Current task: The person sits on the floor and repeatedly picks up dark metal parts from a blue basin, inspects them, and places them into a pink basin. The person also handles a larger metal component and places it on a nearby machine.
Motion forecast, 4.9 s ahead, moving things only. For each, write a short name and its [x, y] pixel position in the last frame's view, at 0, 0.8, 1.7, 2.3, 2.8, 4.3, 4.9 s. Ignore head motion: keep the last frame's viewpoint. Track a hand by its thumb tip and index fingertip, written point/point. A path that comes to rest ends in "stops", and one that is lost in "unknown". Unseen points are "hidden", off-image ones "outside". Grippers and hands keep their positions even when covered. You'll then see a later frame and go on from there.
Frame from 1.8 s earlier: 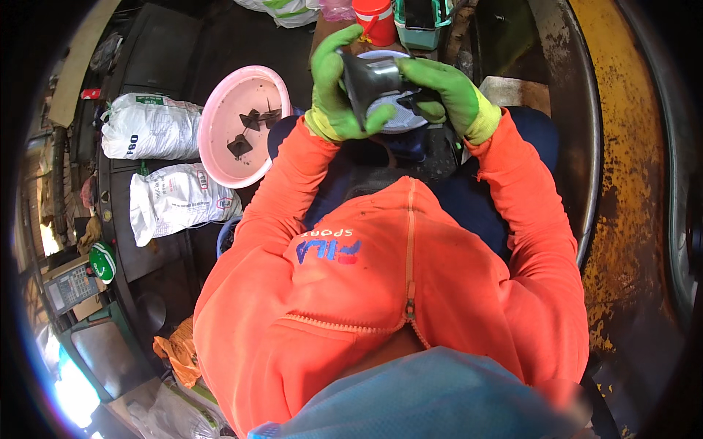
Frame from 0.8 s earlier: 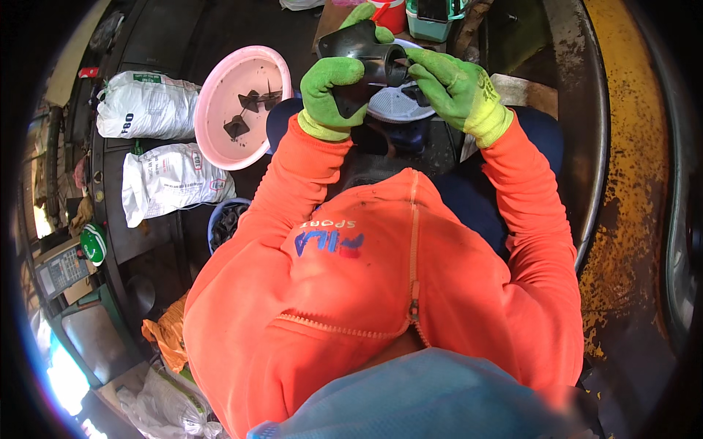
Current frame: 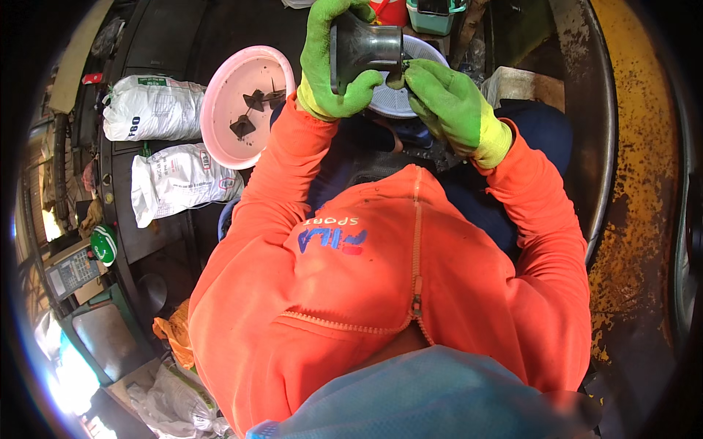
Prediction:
black flanged molded part: [362, 50] [259, 66] [281, 238] [283, 232] hidden hidden hidden
black flanged molded part: hidden [407, 66] [407, 66] [407, 66] [407, 66] [396, 35] [429, 58]
black-handled trimming knife: [404, 65] [421, 40] hidden hidden [452, 60] [450, 45] hidden
left hand: [387, 82]/outside [252, 81]/[230, 70] [292, 237]/[291, 241] [309, 232]/[309, 229] [304, 184]/[306, 181] [407, 44]/[384, 8] [440, 72]/[419, 28]
right hand: [410, 77]/[388, 84] [412, 46]/[412, 29] [446, 65]/[443, 66] [444, 66]/[440, 65] [453, 69]/[437, 53] [439, 20]/[420, 32] [390, 78]/[390, 33]

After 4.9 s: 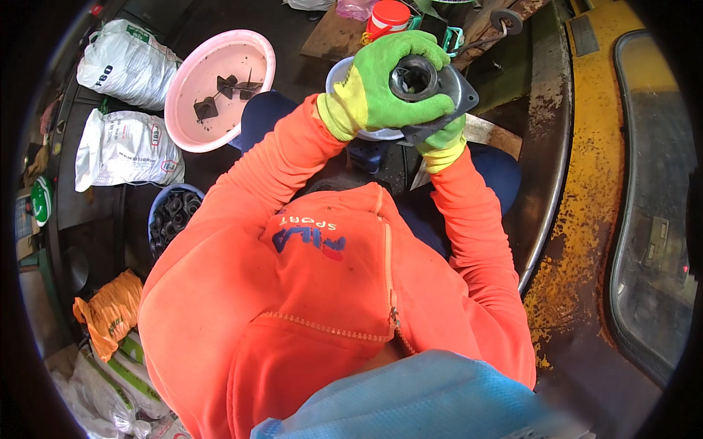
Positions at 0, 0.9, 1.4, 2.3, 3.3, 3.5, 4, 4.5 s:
black flanged molded part: [428, 92] [441, 81] [440, 94] [439, 90] [431, 98] [447, 98] [419, 145] [443, 90]
left hand: [438, 107]/[437, 66] [430, 102]/[454, 51] [447, 111]/[453, 75] [455, 113]/[454, 62] [430, 130]/[457, 96] [456, 119]/[462, 74] [409, 172]/[448, 146] [451, 119]/[453, 69]
right hand: [390, 99]/[404, 61] [404, 99]/[425, 56] [398, 103]/[410, 70] [410, 85]/[420, 59] [390, 125]/[404, 77] [406, 99]/[418, 65] [384, 169]/[389, 114] [414, 91]/[420, 65]

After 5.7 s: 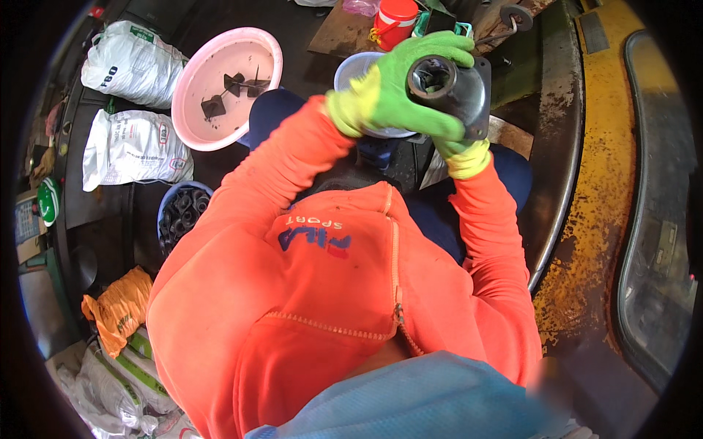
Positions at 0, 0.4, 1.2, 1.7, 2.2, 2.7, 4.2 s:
black flanged molded part: [448, 90] [442, 117] [412, 60] [396, 82] [376, 87] [382, 77] [381, 81]
black-handled trimming knife: hidden hidden [466, 84] [451, 79] [419, 84] [411, 85] [438, 70]
left hand: [446, 119]/[465, 62] [446, 145]/[466, 107] [425, 70]/[420, 32] [360, 43]/[410, 47] [367, 45]/[402, 54] [371, 52]/[396, 25] [367, 65]/[399, 43]
right hand: [420, 99]/[429, 62] [402, 145]/[407, 92] [481, 73]/[453, 64] [438, 70]/[440, 60] [425, 95]/[418, 75] [413, 97]/[409, 80] [433, 82]/[429, 69]

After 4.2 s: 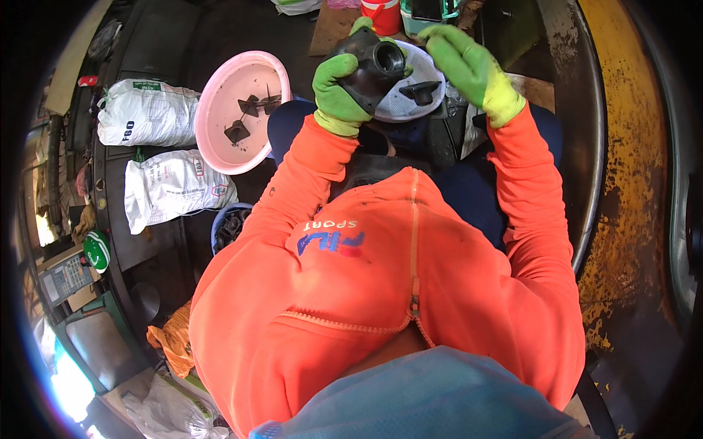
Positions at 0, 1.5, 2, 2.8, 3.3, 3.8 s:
black flanged molded part: [370, 68] [289, 86] [278, 235] [288, 263] hidden hidden
black-handled trimming knife: [423, 40] [480, 77] [450, 70] hidden hidden [340, 82]
left hand: [347, 57]/[376, 26] [274, 89]/[270, 75] [290, 228]/[285, 229] [296, 261]/[293, 266] [289, 250]/[285, 253] [347, 120]/[334, 71]
right hand: [422, 53]/[414, 42] [488, 27]/[466, 26] [434, 41]/[423, 50] [445, 44]/[442, 53] [423, 43]/[425, 53] [342, 78]/[336, 58]

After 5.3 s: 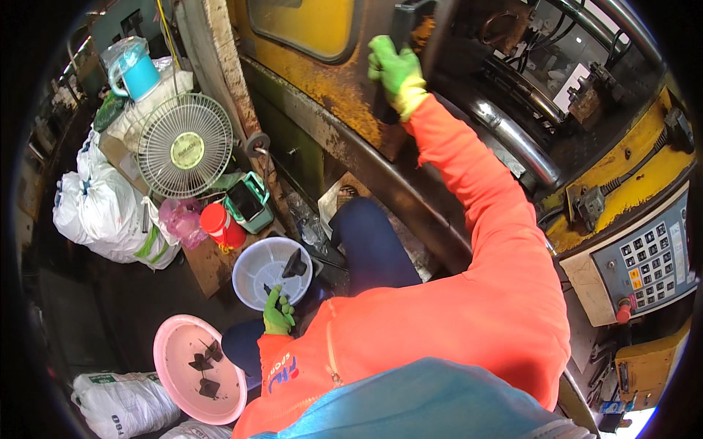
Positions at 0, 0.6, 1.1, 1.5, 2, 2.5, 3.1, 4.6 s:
black flanged molded part: hidden hidden hidden [531, 27] [253, 172] [210, 387] stops
black-handled trimming knife: [279, 305] [262, 319] [279, 291] [285, 255] [247, 192] [211, 399] [189, 348] [283, 317]
yellow sliding machine door with window: [313, 33] [314, 15] [314, 15] [314, 15] [314, 15] [293, 8] [307, 14] [444, 24]
left hand: [272, 288]/[278, 287] [253, 303]/[259, 312] [280, 281]/[285, 288] [287, 237]/[294, 252] [256, 179]/[262, 185] [215, 390]/[220, 393] [188, 344]/[196, 336] [274, 301]/[286, 304]
right hand: [372, 38]/[372, 48] [525, 35]/[526, 37] [532, 44]/[534, 47] [546, 39]/[540, 33] [307, 159]/[285, 152] [345, 22]/[324, 30] [393, 47]/[378, 49] [546, 98]/[576, 98]

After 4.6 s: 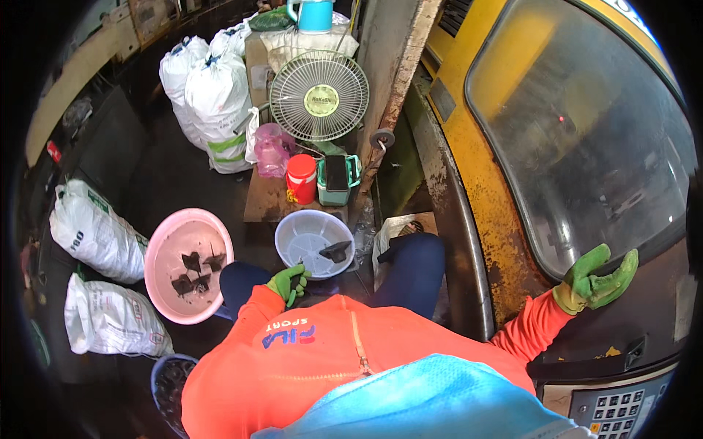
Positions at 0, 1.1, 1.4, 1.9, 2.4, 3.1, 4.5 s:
black flanged molded part: [335, 251] [335, 251] [335, 251] [335, 251] [335, 251] [341, 244] [334, 235]
black-handled trimming knife: [295, 282] [290, 275] [291, 275] [291, 275] [292, 276] [372, 227] [367, 247]
yellow sliding machine door with window: [577, 148] [566, 174] stops
left hand: [300, 265]/[307, 275] [294, 263]/[302, 270] [296, 263]/[302, 271] [296, 264]/[303, 271] [297, 264]/[304, 269] [338, 253]/[336, 249] [339, 246]/[337, 215]
right hand: [613, 246]/[633, 256] [611, 266]/[638, 296] [612, 266]/[639, 281] [612, 265]/[635, 275] [615, 268]/[635, 275] [385, 210]/[375, 209] [364, 221]/[349, 230]

